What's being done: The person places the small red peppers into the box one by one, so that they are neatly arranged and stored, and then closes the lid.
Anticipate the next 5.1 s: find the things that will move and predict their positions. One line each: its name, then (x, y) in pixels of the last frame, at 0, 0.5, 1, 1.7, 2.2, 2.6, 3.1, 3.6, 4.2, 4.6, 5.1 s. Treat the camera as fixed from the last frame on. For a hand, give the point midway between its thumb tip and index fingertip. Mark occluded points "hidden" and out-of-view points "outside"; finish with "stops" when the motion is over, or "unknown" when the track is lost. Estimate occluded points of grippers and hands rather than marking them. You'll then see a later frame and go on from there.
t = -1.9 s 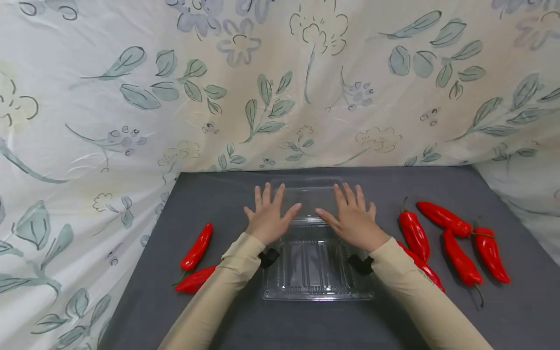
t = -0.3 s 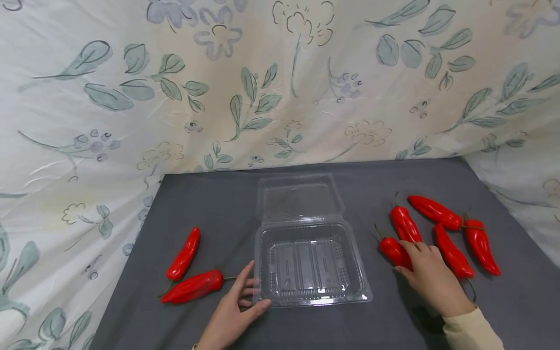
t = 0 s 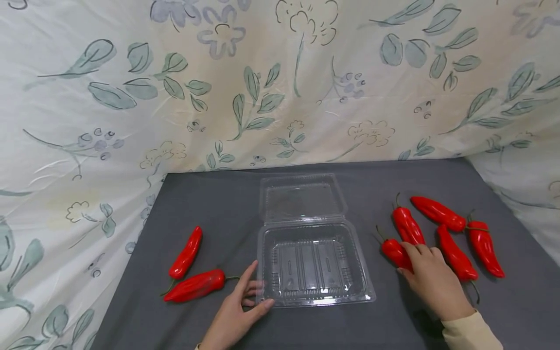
red pepper: (402, 258) (401, 257) (385, 225) (313, 239) (310, 243) (311, 245) stops
left hand: (267, 280) (268, 279) (272, 278) (276, 278) (277, 277) (277, 277) (264, 226) (276, 216) (281, 218) stops
right hand: (403, 262) (404, 260) (386, 226) (315, 240) (311, 240) (312, 243) (313, 244) (362, 215) (458, 212) (443, 215) (446, 226)

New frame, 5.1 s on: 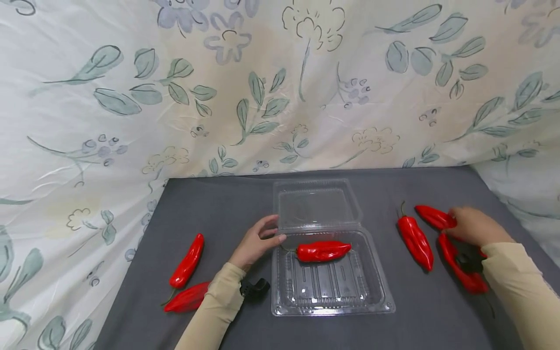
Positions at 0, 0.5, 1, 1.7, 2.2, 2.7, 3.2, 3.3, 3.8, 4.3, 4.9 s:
red pepper: (439, 218) (447, 208) (423, 198) (343, 228) (317, 259) (313, 270) (314, 272) stops
right hand: (453, 230) (462, 225) (435, 211) (357, 233) (327, 262) (323, 274) (323, 275) (324, 276) (326, 273) (327, 273) (342, 262)

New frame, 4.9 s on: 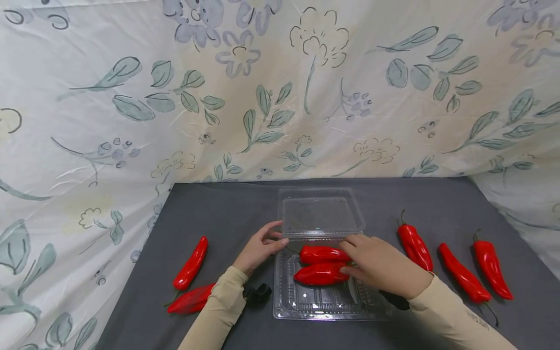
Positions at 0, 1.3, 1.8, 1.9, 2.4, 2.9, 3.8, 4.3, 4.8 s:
red pepper: (492, 268) (495, 268) (496, 265) (496, 266) (494, 259) (458, 231) (337, 274) (329, 297) (330, 298)
right hand: (344, 265) (504, 263) (502, 269) (500, 269) (499, 266) (459, 234) (331, 279) (322, 301) (325, 305)

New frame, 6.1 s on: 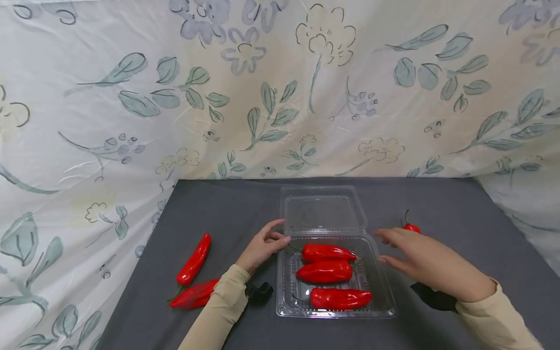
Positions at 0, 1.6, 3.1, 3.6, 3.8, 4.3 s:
red pepper: hidden hidden (370, 234) (333, 246) (329, 247) (326, 246)

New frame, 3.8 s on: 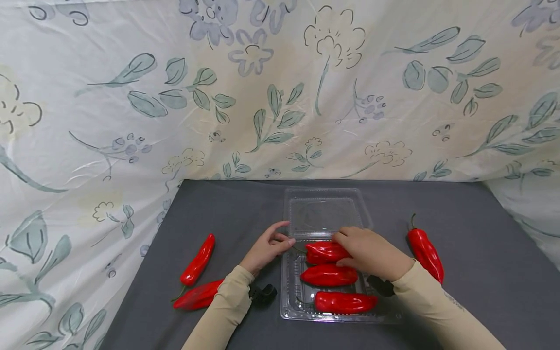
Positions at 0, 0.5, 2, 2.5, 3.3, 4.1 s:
red pepper: (426, 254) (426, 254) (426, 254) (432, 256) (432, 254) (417, 244)
right hand: (338, 258) (335, 258) (407, 229) (428, 245) (428, 248) (410, 238)

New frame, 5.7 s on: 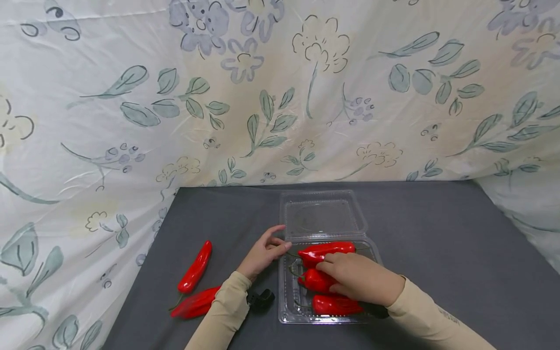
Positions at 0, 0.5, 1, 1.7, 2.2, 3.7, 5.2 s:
red pepper: (196, 267) (196, 267) (196, 267) (196, 267) (196, 267) (201, 257) (243, 224)
left hand: (289, 237) (289, 237) (289, 236) (281, 233) (192, 255) (199, 265) (244, 231)
right hand: (326, 285) (327, 286) (367, 227) (361, 234) stops

